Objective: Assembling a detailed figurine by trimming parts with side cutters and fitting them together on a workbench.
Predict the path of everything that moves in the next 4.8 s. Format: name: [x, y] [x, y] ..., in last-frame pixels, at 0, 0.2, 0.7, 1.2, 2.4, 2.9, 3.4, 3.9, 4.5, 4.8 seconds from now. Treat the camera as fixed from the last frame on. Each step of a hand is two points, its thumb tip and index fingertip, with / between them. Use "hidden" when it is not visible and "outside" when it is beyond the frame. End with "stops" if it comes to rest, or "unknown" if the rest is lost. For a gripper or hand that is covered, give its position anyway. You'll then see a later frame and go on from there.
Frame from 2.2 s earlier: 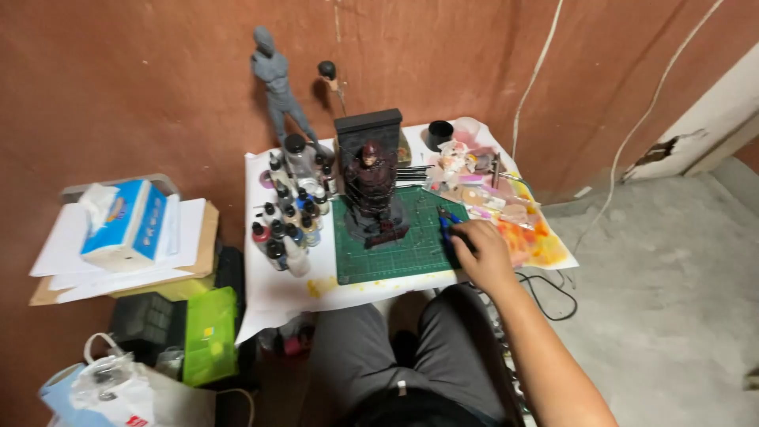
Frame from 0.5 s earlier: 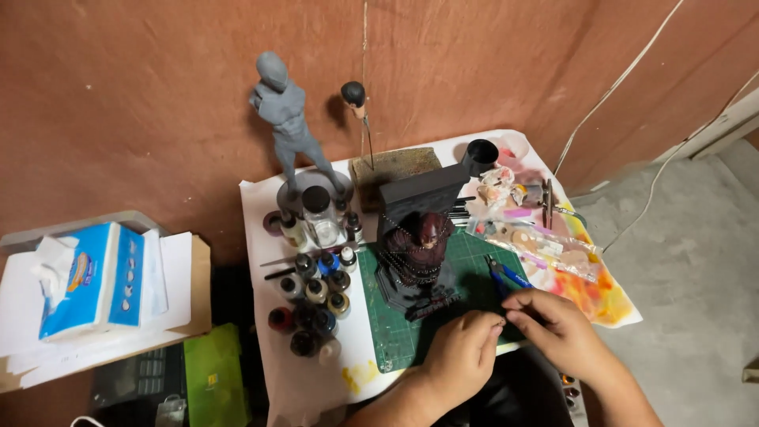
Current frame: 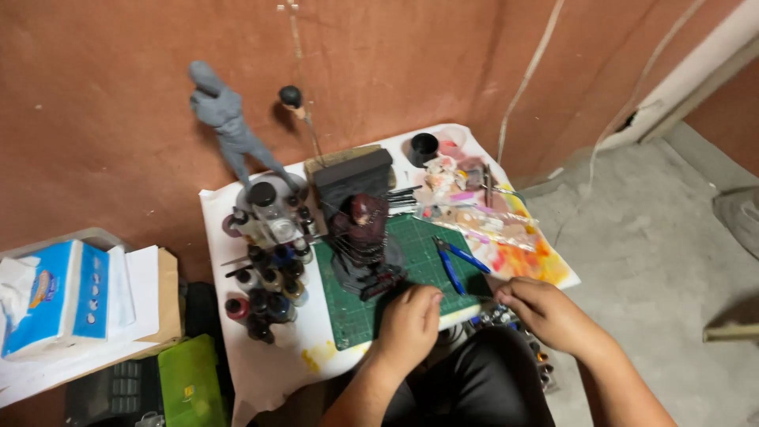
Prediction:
blue-handled side cutters: [451, 257] [451, 257] [451, 257] [451, 257] [490, 264] [500, 277] stops
thin metal chain with wire end: [470, 297] [473, 292] [472, 292] [473, 280] [464, 279] [470, 277] stops
left hand: [434, 297]/[438, 295] [434, 295]/[435, 295] [466, 309]/[475, 269] [469, 286]/[469, 282] [462, 281]/[461, 277] [461, 286]/[461, 277] stops
right hand: [500, 298]/[504, 305] [503, 292]/[507, 300] [473, 294]/[473, 297] [479, 281]/[480, 286] [505, 272]/[492, 256] [505, 283]/[495, 267] [503, 285]/[493, 270] [503, 288]/[492, 275] stops

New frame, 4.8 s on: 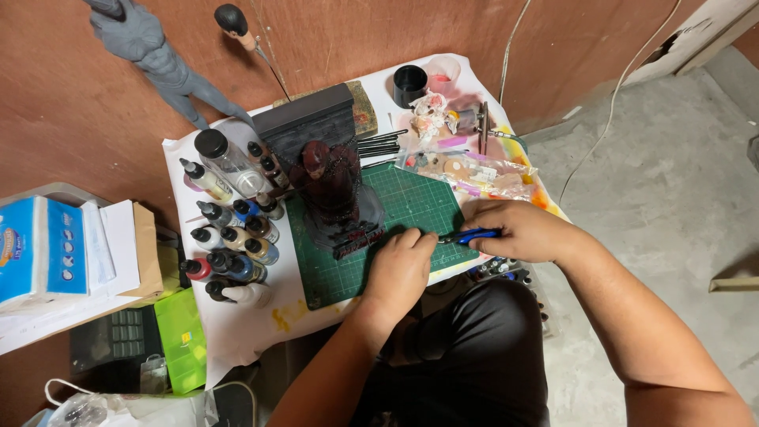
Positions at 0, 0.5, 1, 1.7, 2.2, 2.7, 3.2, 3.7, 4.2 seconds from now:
blue-handled side cutters: [470, 236] [470, 237] [475, 255] [479, 267] [481, 267] [482, 268] [480, 267] [478, 265] [480, 260]
thin metal chain with wire end: [439, 238] [437, 237] [441, 245] [447, 257] [451, 260] [453, 261] [452, 260] [450, 254] [445, 255]
left hand: [426, 249]/[433, 237] [427, 245]/[431, 235] [434, 249]/[436, 240] [440, 254]/[447, 256] [442, 256]/[449, 258] [440, 257]/[450, 261] [441, 257]/[450, 260] [440, 254]/[448, 253] [439, 256]/[443, 253]
right hand: [468, 248]/[458, 235] [468, 245]/[456, 236] [474, 262]/[463, 250] [476, 273]/[464, 262] [478, 273]/[464, 263] [478, 273]/[464, 264] [476, 273]/[465, 263] [476, 272]/[465, 261] [473, 267]/[467, 252]

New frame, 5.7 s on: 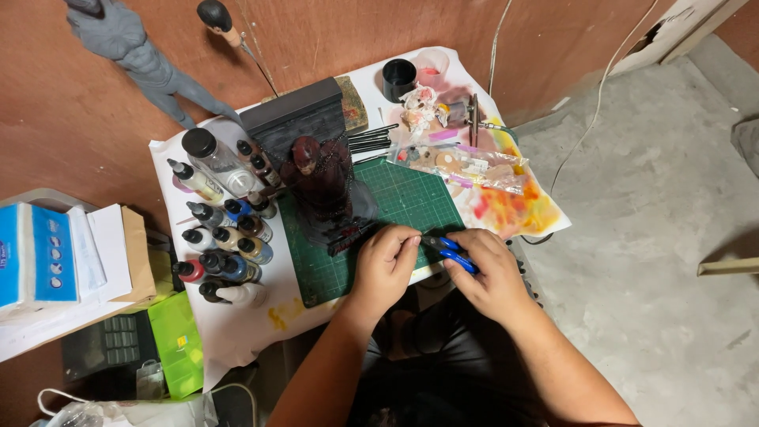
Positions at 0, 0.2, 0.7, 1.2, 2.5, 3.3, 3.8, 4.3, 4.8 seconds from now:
blue-handled side cutters: [449, 249] [453, 250] [458, 252] [452, 252] [466, 245] [467, 245] [467, 248] [463, 220] [465, 208]
thin metal chain with wire end: [421, 238] [422, 239] [425, 243] [420, 247] [431, 245] [434, 246] [434, 246] [427, 245] hidden
left hand: [414, 236]/[419, 233] [418, 240]/[421, 235] [422, 242]/[424, 242] [416, 247]/[420, 250] [425, 243]/[430, 242] [426, 246]/[432, 245] stops
right hand: [447, 261]/[449, 240] [450, 260]/[449, 241] [454, 262]/[457, 241] [452, 266]/[457, 237] [465, 254]/[458, 236] [466, 253]/[456, 236] [464, 255]/[455, 239] [464, 231]/[466, 210] [467, 224]/[472, 194]

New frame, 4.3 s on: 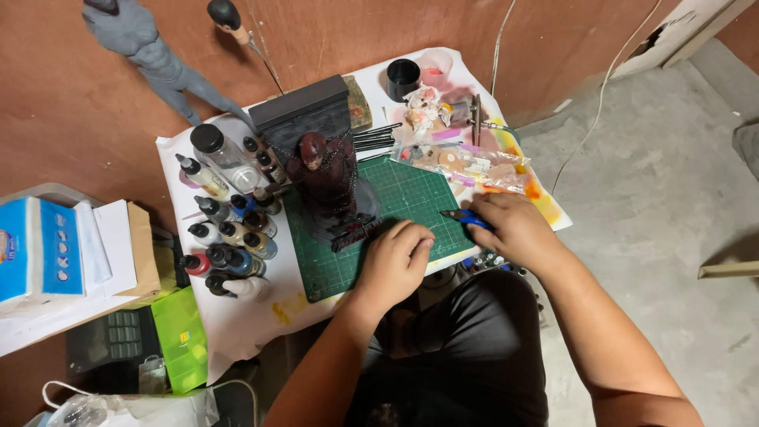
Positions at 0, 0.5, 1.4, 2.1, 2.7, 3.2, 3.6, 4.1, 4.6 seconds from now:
dark red figurine with black backdrop and base: [319, 164] [319, 164] [319, 164] [319, 164] [319, 164] [319, 164] [324, 168] [348, 175] [362, 189]
thin metal chain with wire end: [432, 241] hidden hidden hidden [381, 226] [336, 231] [314, 270] [320, 335] [320, 407]
left hand: [429, 241]/[432, 238] [430, 245]/[433, 243] [426, 248]/[430, 246] [407, 318]/[417, 312] [298, 222]/[263, 194] [254, 152]/[214, 106] [285, 131]/[280, 98] [312, 153]/[309, 127] [355, 168]/[336, 152]
right hand: [468, 228]/[470, 208] [472, 221]/[477, 192] [466, 237]/[464, 216] [399, 279]/[388, 262] [387, 230]/[388, 227] [341, 223]/[338, 225] [319, 275]/[317, 277] [324, 336]/[323, 337] [329, 418]/[322, 408]

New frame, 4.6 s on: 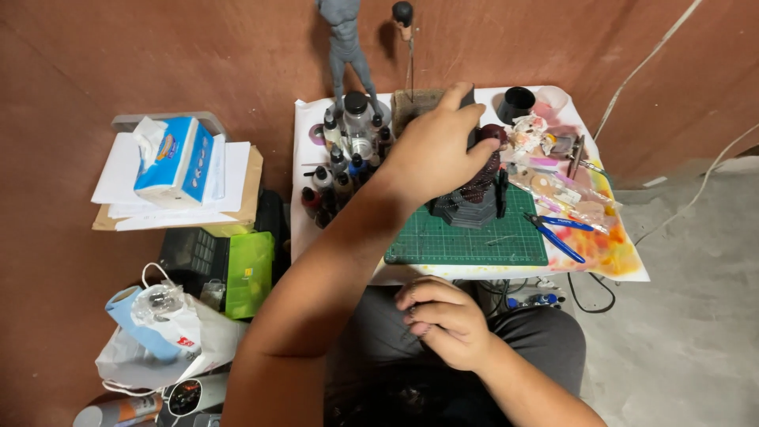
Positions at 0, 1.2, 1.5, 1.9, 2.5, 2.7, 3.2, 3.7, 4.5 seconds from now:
thin metal chain with wire end: [409, 318] [533, 282] [537, 261] [534, 243] [574, 273] [542, 259] [484, 232] [477, 237] [463, 255]
left hand: [493, 142]/[475, 129] [505, 171]/[500, 125] [502, 160]/[504, 125] [503, 161]/[507, 128] [495, 151]/[506, 127] [495, 151]/[505, 126] [496, 153]/[505, 127] [498, 153]/[507, 126] [440, 208]/[439, 197]
right hand: [418, 326]/[408, 322] [532, 275]/[514, 269] [547, 239]/[528, 234] [546, 220]/[528, 216] [554, 220]/[569, 220] [526, 214]/[506, 208] [498, 216]/[498, 220] [493, 226]/[489, 230] [470, 247]/[458, 251]

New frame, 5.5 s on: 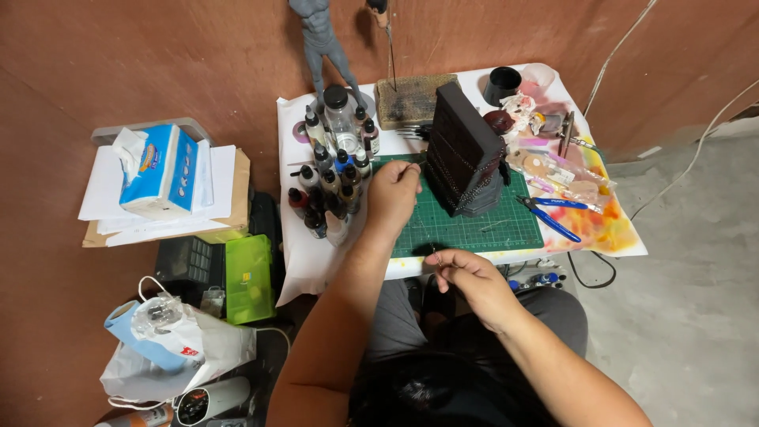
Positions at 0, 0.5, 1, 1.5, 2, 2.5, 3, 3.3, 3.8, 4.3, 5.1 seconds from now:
dark red figurine with black backdrop and base: [470, 152] [470, 152] [470, 152] [470, 152] [470, 152] [470, 152] [473, 165] [478, 165] [490, 161] [486, 162] [472, 157]
thin metal chain with wire end: [429, 263] [434, 230] [429, 205] [437, 204] [444, 204] [455, 200] [486, 202] [498, 200] [504, 204] [482, 207] [466, 201]
left hand: [414, 170]/[420, 173] [418, 179]/[428, 181] [426, 188]/[428, 188] [435, 195]/[436, 196] [442, 198]/[442, 199] [436, 189]/[442, 189] [472, 140]/[499, 121] [481, 145]/[499, 128] [513, 177]/[500, 132] [498, 169]/[495, 136] [474, 164]/[482, 125]
right hand: [448, 272]/[429, 261] [437, 254]/[435, 226] [424, 225]/[440, 191] [442, 217]/[441, 204] [449, 211]/[448, 205] [468, 203]/[465, 208] [494, 197]/[489, 202] [505, 196]/[502, 203] [509, 201]/[508, 214] [489, 208]/[487, 215] [472, 201]/[473, 211]

